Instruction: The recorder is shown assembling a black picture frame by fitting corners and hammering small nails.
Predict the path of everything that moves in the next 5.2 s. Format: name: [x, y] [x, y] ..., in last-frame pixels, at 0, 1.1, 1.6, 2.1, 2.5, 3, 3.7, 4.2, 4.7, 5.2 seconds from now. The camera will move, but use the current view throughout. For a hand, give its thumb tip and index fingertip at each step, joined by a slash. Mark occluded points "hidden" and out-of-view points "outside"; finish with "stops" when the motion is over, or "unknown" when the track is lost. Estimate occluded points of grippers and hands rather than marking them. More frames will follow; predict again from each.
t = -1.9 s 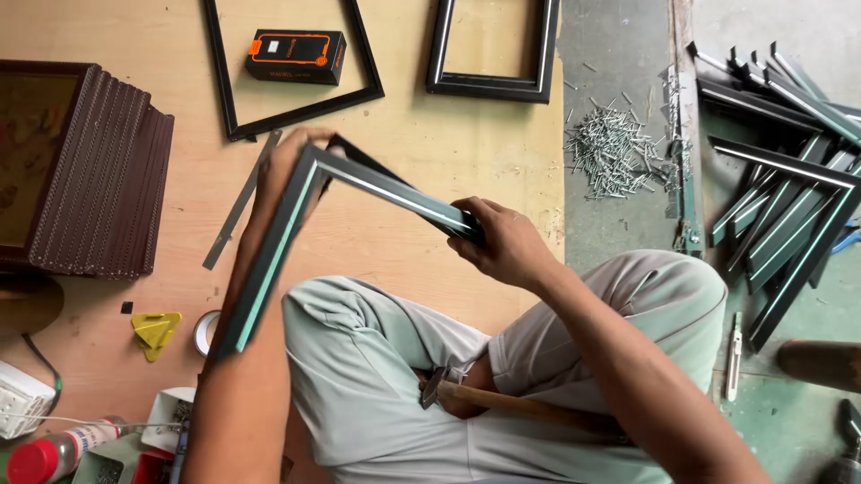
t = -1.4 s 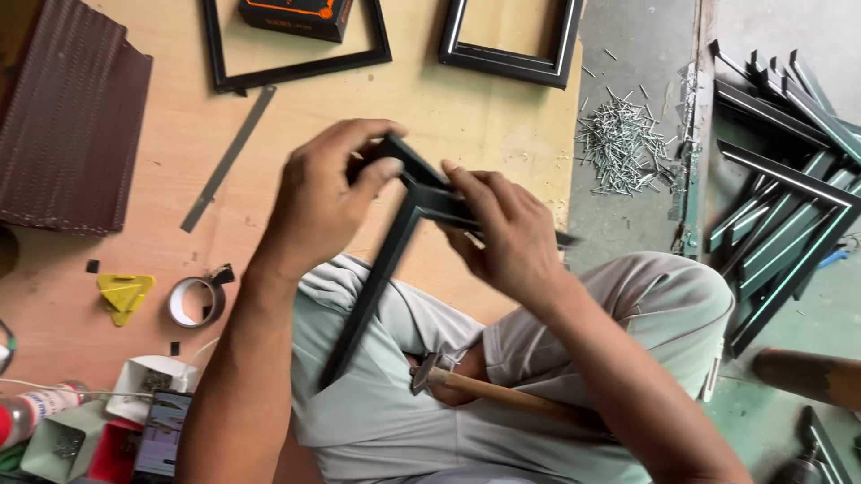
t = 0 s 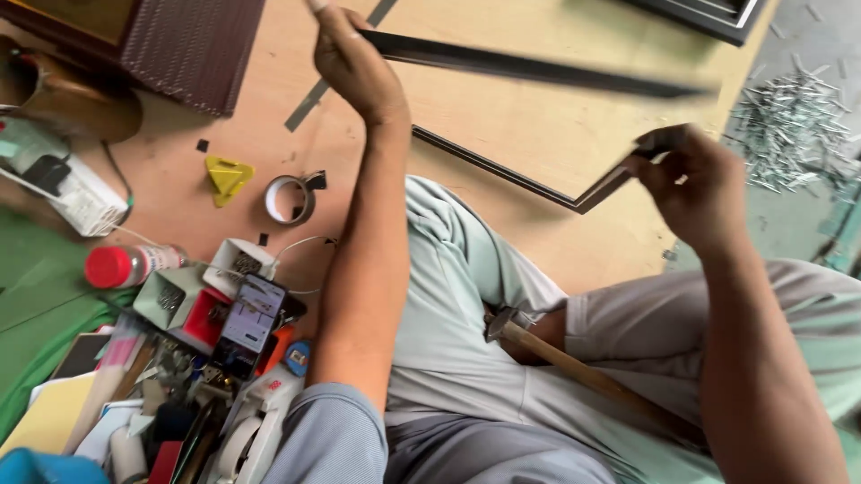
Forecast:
black L-shaped frame half: [538, 188] [540, 176] [494, 132] [491, 128] [491, 125] [483, 131] [494, 138] [500, 130] [517, 112] [513, 111]
black L-shaped frame half: [498, 65] [500, 97] [492, 53] [483, 55] [482, 56] [485, 62] [487, 67] [535, 73] [526, 57] [519, 57]
left hand: [315, 13]/[366, 44] [358, 14]/[384, 41] [639, 144]/[659, 117] [637, 148]/[650, 128] [628, 143]/[648, 121] [627, 168]/[628, 118] [659, 144]/[603, 129] [672, 148]/[623, 121] [674, 145]/[621, 119] [676, 145]/[618, 127]
right hand: [632, 164]/[642, 149] [651, 159]/[659, 152] [685, 133]/[661, 124] [676, 130]/[649, 121] [685, 123]/[653, 113] [658, 132]/[662, 112] [652, 132]/[662, 122] [654, 150]/[682, 147] unknown

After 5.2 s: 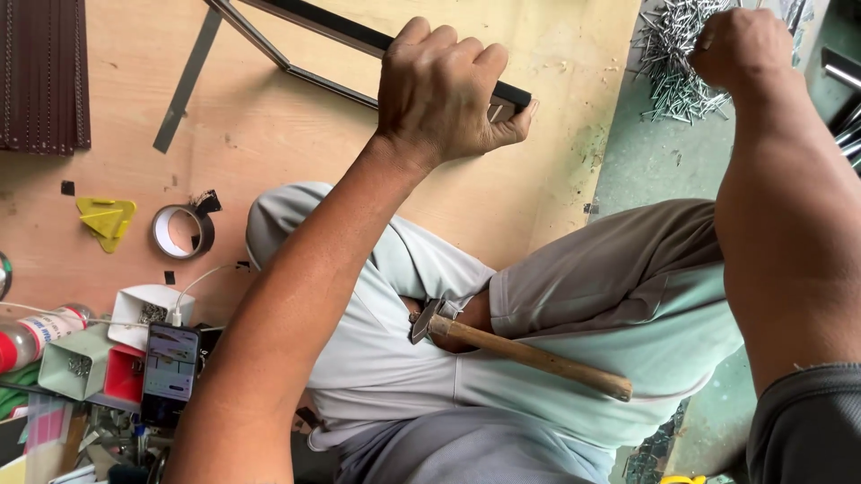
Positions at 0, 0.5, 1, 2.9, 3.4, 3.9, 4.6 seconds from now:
black L-shaped frame half: [352, 94] [348, 107] [348, 108] hidden [350, 108] stops
black L-shaped frame half: [336, 27] [336, 35] [350, 40] hidden [515, 73] [513, 74] [360, 50]
small steel nail: hidden hidden hidden hidden [532, 58] [528, 60] [525, 81]
right hand: [703, 54]/[704, 51] outside [660, 19]/outside [515, 130]/[512, 93] [501, 117]/[499, 108] [498, 115]/[503, 113] [470, 354]/[486, 323]

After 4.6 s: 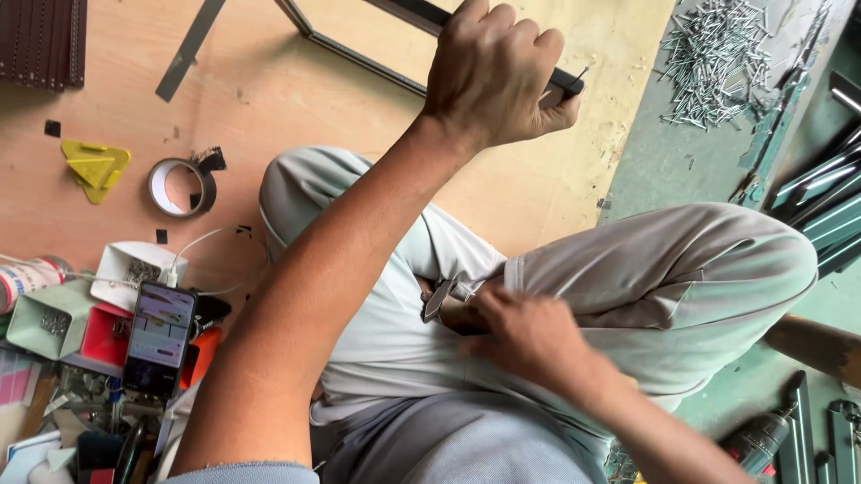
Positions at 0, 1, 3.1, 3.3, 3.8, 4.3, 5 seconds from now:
black L-shaped frame half: [390, 75] [383, 78] [380, 54] [404, 47] [405, 46] [376, 46] [357, 56]
black L-shaped frame half: [417, 11] [569, 90] outside outside outside outside outside
wooden-handled hammer: [511, 329] hidden [516, 307] stops
left hand: [580, 87]/[524, 70] [575, 87]/[525, 75] [560, 61]/[548, 47] [570, 56]/[569, 51] [559, 55]/[575, 49] [552, 50]/[562, 41] [537, 36]/[538, 28]
right hand: [472, 342]/[489, 313] [682, 134]/[682, 92] unknown

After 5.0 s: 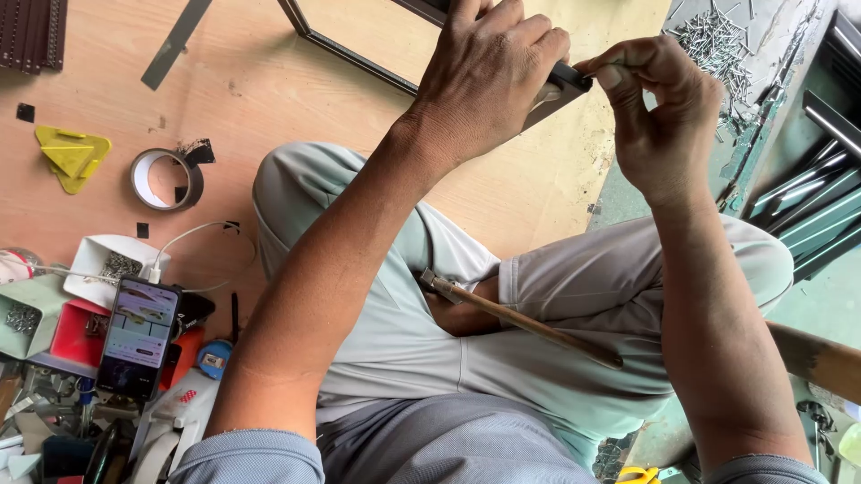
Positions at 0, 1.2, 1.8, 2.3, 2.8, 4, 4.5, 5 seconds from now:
black L-shaped frame half: [379, 71] [394, 69] [397, 82] [393, 78] [390, 52] [558, 15] [478, 145] [478, 36]
black L-shaped frame half: [428, 8] outside outside outside outside outside outside [474, 142]
wooden-handled hammer: [515, 317] [515, 317] [636, 242] [701, 120] hidden [545, 337] stops
left hand: [551, 58]/[552, 50] [556, 130]/[527, 73] [591, 121]/[514, 89] [586, 96]/[519, 87] [589, 91]/[527, 67] outside [293, 53]/[312, 61] [434, 43]/outside
right hand: [608, 69]/[605, 70] [602, 117]/[624, 68] [652, 280]/[646, 260] [750, 206]/[718, 148] [697, 191]/[689, 144] unknown

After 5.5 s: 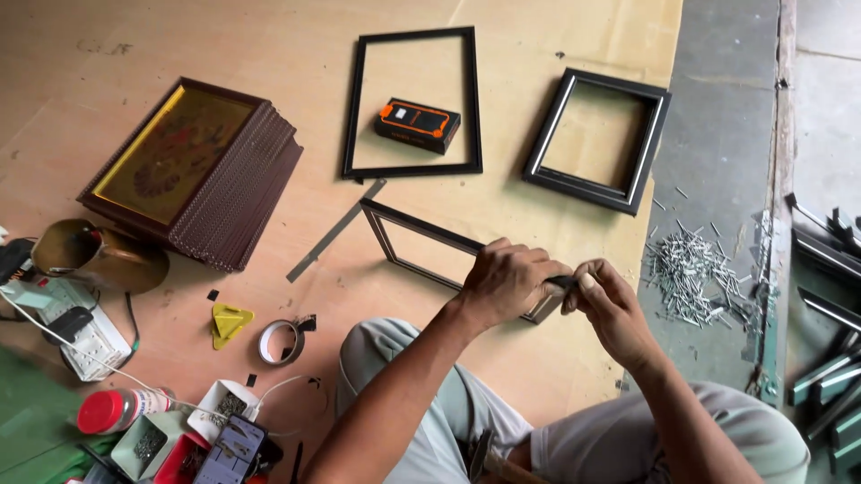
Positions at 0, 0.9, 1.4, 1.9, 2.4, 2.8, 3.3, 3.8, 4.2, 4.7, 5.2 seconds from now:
left hand: [559, 291]/[568, 272] [568, 289]/[571, 274] [585, 305]/[532, 269] [578, 287]/[533, 272] [580, 288]/[532, 274] [578, 289]/[533, 275] [586, 286]/[536, 277] [583, 287]/[533, 280] [585, 285]/[534, 278] [572, 273]/[529, 275] [575, 275]/[531, 271]
right hand: [587, 277]/[576, 279] [588, 277]/[583, 270] [578, 267]/[574, 261] [568, 288]/[571, 269] [550, 291]/[572, 276] [554, 288]/[566, 274] [673, 282]/[696, 274] [719, 277]/[708, 272] [687, 220]/[674, 219] [577, 272]/[577, 271] [573, 267]/[572, 275]

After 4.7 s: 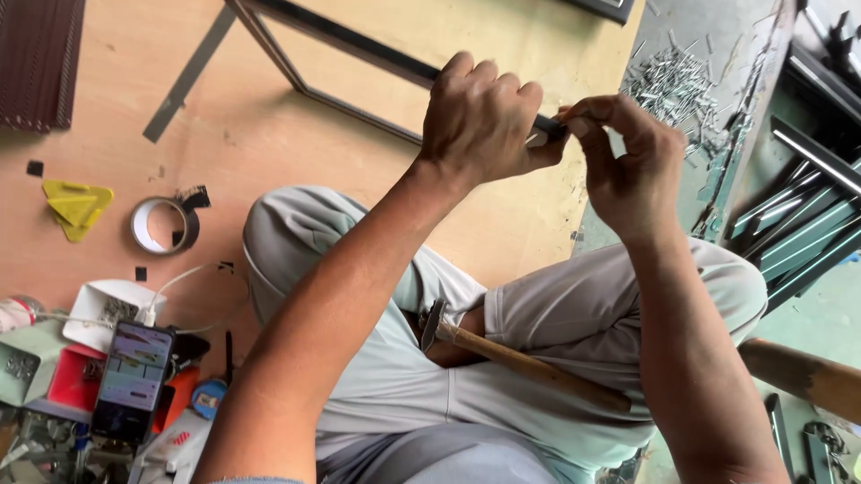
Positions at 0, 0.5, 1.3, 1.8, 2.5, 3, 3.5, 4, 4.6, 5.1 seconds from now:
black L-shaped frame half: [370, 48] [383, 55] [376, 51] [383, 56] [387, 64] [559, 101] [411, 63] [559, 91] [421, 63] [415, 65]
black L-shaped frame half: [383, 124] [382, 118] [385, 121] [384, 123] [382, 131] [374, 106] [385, 121] [383, 93] [374, 117] [371, 125]
wooden-handled hammer: [515, 360] [515, 360] [515, 360] [528, 350] [685, 212] [769, 173] [659, 160] [651, 161] [641, 161] [491, 355]
small steel nail: [564, 118] [565, 120] [567, 123] [566, 128] [562, 127] [580, 96] [567, 117] hidden hidden hidden
left hand: [564, 121]/[507, 125] [568, 123]/[510, 120] [584, 148]/[507, 122] [570, 133]/[504, 124] [569, 137]/[502, 123] [568, 107]/[519, 95] [567, 120]/[512, 112] [579, 124]/[524, 99] [562, 120]/[513, 112] [544, 132]/[546, 105]
right hand: [575, 119]/[574, 118] [569, 113]/[567, 123] [551, 147]/[605, 67] [531, 370]/[518, 335] [696, 243]/[714, 212] [740, 229]/[723, 206] [685, 219]/[698, 176] [693, 238]/[702, 202] [678, 211]/[682, 171] [521, 368]/[503, 336]

